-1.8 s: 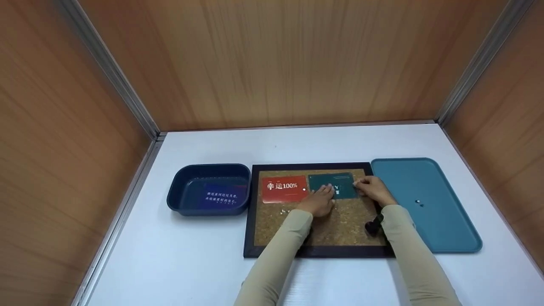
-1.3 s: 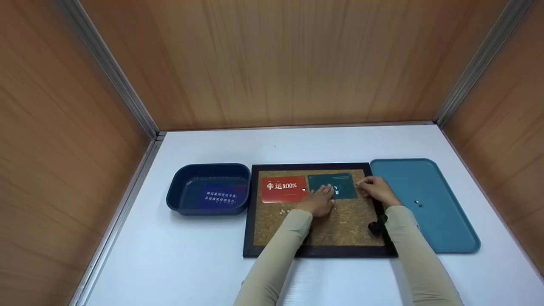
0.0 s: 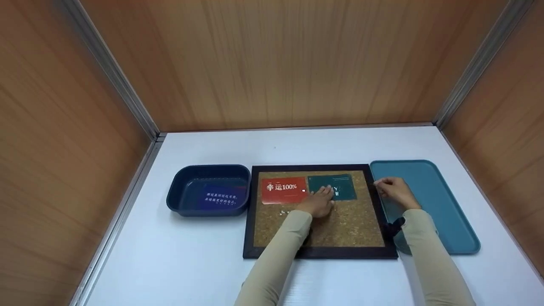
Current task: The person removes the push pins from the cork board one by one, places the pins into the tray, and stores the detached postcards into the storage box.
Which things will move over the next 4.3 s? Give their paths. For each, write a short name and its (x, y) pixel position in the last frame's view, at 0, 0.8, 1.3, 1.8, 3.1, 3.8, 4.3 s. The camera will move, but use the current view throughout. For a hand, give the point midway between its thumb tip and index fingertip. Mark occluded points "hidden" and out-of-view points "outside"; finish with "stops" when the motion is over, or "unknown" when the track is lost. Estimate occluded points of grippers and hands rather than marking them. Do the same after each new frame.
silver push pin: (374, 184) (388, 185) (397, 187) (404, 189) (417, 200) stops
right hand: (372, 184) (387, 186) (395, 189) (403, 191) (415, 200) stops

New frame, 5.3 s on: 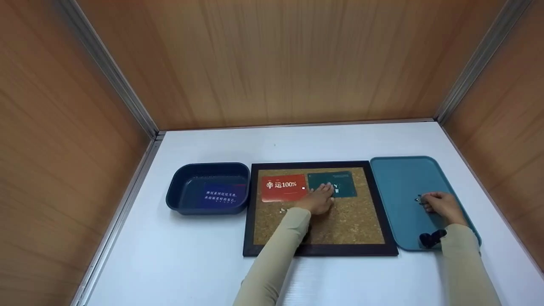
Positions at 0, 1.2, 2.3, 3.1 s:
right hand: (418, 196) (399, 178) (366, 173) (354, 176)

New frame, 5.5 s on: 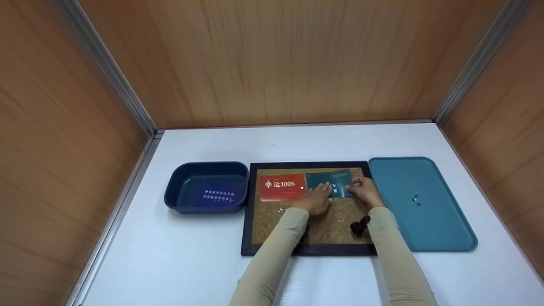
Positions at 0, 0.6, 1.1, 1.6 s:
left hand: (328, 193) (330, 196) (323, 186) (300, 175)

